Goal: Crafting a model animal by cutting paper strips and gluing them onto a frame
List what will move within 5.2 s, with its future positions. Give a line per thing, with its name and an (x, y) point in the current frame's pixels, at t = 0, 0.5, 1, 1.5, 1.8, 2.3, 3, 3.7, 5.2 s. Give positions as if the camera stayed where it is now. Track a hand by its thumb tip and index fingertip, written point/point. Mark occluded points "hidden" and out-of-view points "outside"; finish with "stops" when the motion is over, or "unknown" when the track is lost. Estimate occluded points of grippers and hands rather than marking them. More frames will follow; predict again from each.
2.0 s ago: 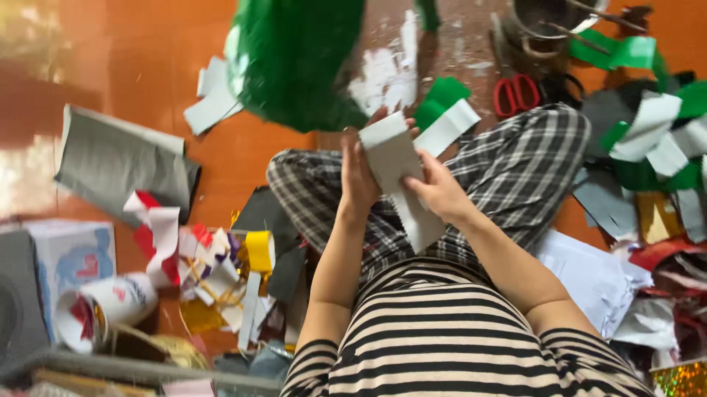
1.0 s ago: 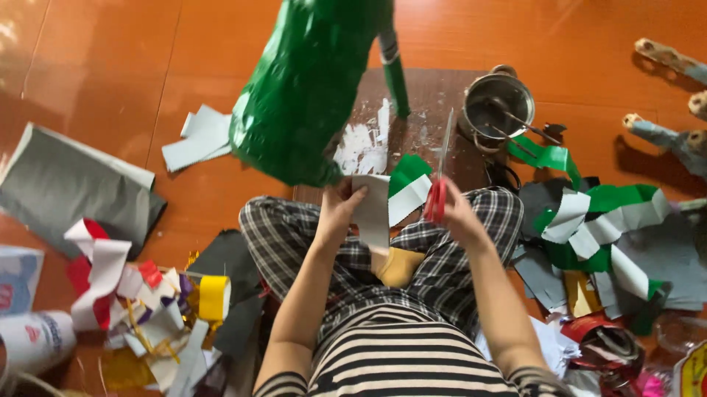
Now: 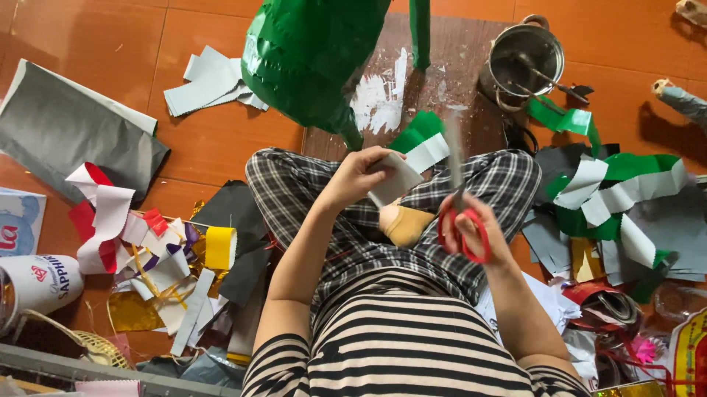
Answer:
red-handled scissors: (460, 203) (428, 220) (444, 228) (449, 223) (458, 161) (484, 94) stops
thin glue brush: (541, 101) (541, 101) (541, 101) (541, 101) (541, 101) (541, 101) (531, 78) (424, 118) hidden
stack of green-and-white paper strips: (394, 179) (398, 163) (376, 189) (387, 190) (373, 181) (386, 166) (408, 126) (400, 122) (411, 104)
left hand: (395, 176)/(402, 161) (369, 151)/(389, 158) (390, 163)/(389, 150) (390, 186)/(396, 189) (392, 167)/(390, 154) (405, 144)/(403, 149) (389, 144)/(384, 138) (386, 141)/(384, 135) (382, 133)/(382, 136)
right hand: (458, 217)/(439, 205) (410, 202)/(414, 197) (446, 257)/(419, 232) (454, 246)/(418, 230) (446, 159)/(444, 165) (410, 134)/(405, 130) (547, 93)/(547, 88) (450, 145)/(438, 130) (422, 203)/(415, 189)

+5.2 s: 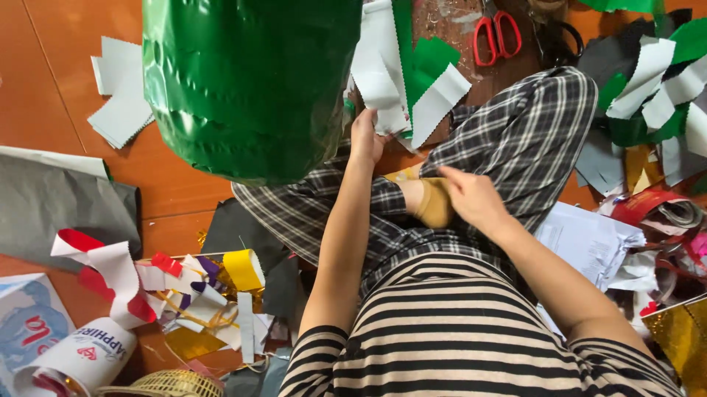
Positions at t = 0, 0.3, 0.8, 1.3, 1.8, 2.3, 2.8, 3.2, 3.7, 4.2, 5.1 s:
thin glue brush: hidden hidden (373, 54) (370, 54) (378, 57) outside (684, 34) stops
green paper strip with white back: (376, 79) (374, 77) (369, 74) (368, 78) (375, 76) (386, 96) (430, 95) (437, 76) hidden hidden hidden
left hand: (378, 103)/(377, 101) (376, 105)/(378, 103) (379, 110)/(381, 109) (381, 116)/(382, 115) (384, 112)/(386, 113) (397, 132)/(395, 127) (434, 121)/(402, 78) (377, 82)/(371, 55) unknown
right hand: (447, 184)/(434, 169) (447, 186)/(434, 172) (396, 86)/(375, 67) (395, 86)/(375, 71) (400, 89)/(379, 72) (567, 22)/(561, 4) (462, 100)/(462, 95) (465, 104)/(460, 87) unknown

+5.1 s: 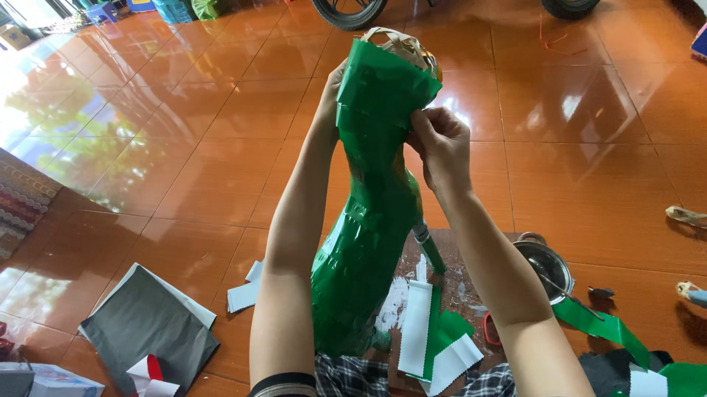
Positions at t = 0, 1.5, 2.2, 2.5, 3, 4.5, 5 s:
green paper-covered model animal: (373, 215) (386, 222) (432, 181) (441, 181) stops
thin glue brush: (521, 266) (521, 266) (521, 266) (521, 266) (521, 266) (394, 269) (390, 313)
green paper strip with white back: (415, 328) (415, 328) (415, 328) (415, 328) (415, 328) (385, 281) (383, 280)
left hand: (364, 68)/(367, 52) (373, 320)/(364, 306) (408, 240)/(397, 224) (405, 249)/(392, 227) (395, 263)/(372, 238) (395, 335)/(392, 334) (401, 341)/(399, 327)
right hand: (418, 113)/(416, 121) (442, 228)/(434, 215) (424, 240)/(425, 224) (446, 252)/(459, 234) (479, 286)/(489, 262) (429, 312)/(415, 298) (434, 372)/(424, 355)

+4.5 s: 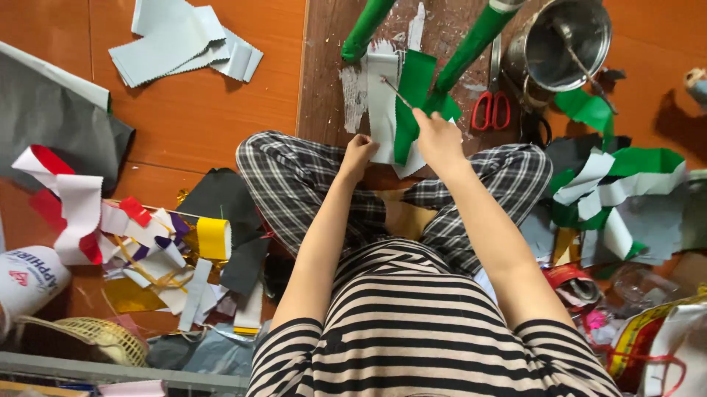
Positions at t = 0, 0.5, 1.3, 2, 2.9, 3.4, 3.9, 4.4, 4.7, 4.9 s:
thin glue brush: (401, 97) (388, 154) (411, 96) (436, 119) outside stops
green paper strip with white back: (382, 107) (383, 99) (396, 118) (398, 127) (465, 180) (582, 252) hidden hidden hidden hidden
left hand: (378, 143)/(374, 140) (384, 147)/(382, 130) (382, 145)/(388, 142) (386, 151)/(379, 147) (423, 137)/(433, 133) (473, 164)/(486, 133) unknown
right hand: (427, 127)/(412, 109) (423, 192)/(415, 176) (421, 136)/(413, 115) (430, 151)/(427, 123) (480, 169)/(476, 165) (658, 231)/(646, 206) unknown

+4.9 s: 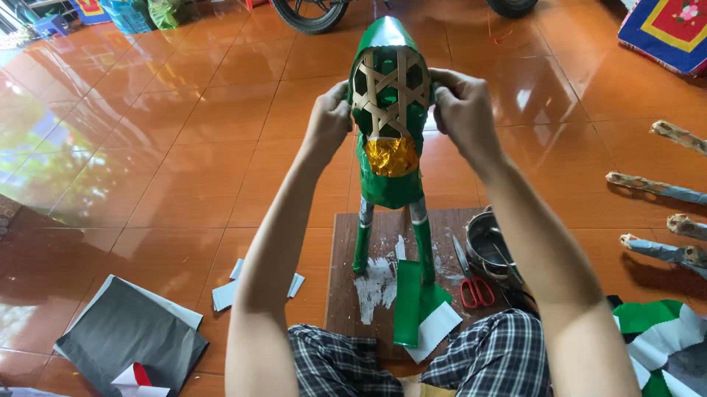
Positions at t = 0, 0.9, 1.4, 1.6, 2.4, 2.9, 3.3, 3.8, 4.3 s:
thin glue brush: (504, 260) (504, 260) (489, 247) (486, 245) (481, 250) (481, 250) (515, 265) (462, 326) (377, 287)
green paper strip with white back: hidden hidden hidden hidden (372, 279) (402, 311) (396, 308) (380, 292) (377, 307)
green paper strip with white back: hidden hidden hidden hidden hidden hidden (415, 288) (402, 301) (402, 301)
left hand: (349, 103)/(364, 82) (363, 118)/(359, 94) (335, 255)/(334, 252) (385, 328)/(376, 317) (383, 310)/(379, 300) (393, 331)/(388, 321) (380, 322)/(378, 317) (381, 322)/(379, 320) (374, 331)/(375, 336)
right hand: (437, 88)/(425, 74) (452, 126)/(443, 80) (479, 250)/(487, 242) (497, 270)/(495, 255) (396, 313)/(390, 287) (444, 273)/(446, 265) (512, 279)/(512, 276) (477, 327)/(467, 321) (397, 325)/(390, 308)

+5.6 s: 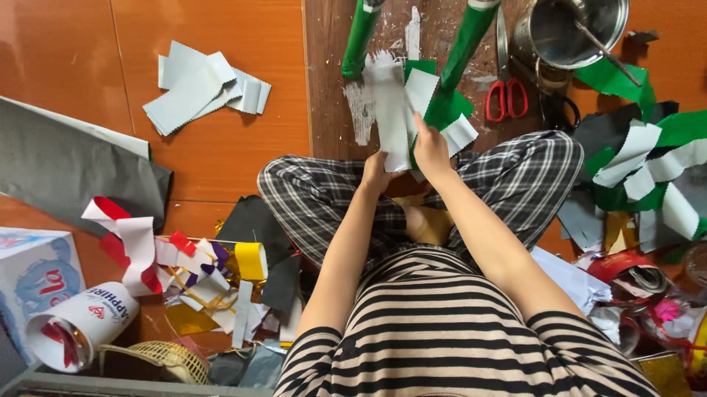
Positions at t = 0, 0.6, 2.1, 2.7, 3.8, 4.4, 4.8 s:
thin glue brush: (412, 108) (424, 98) (570, 67) stops
left hand: (390, 147)/(386, 151) (388, 150)/(385, 152) outside unknown
right hand: (422, 135)/(416, 111) (444, 132)/(431, 108) unknown

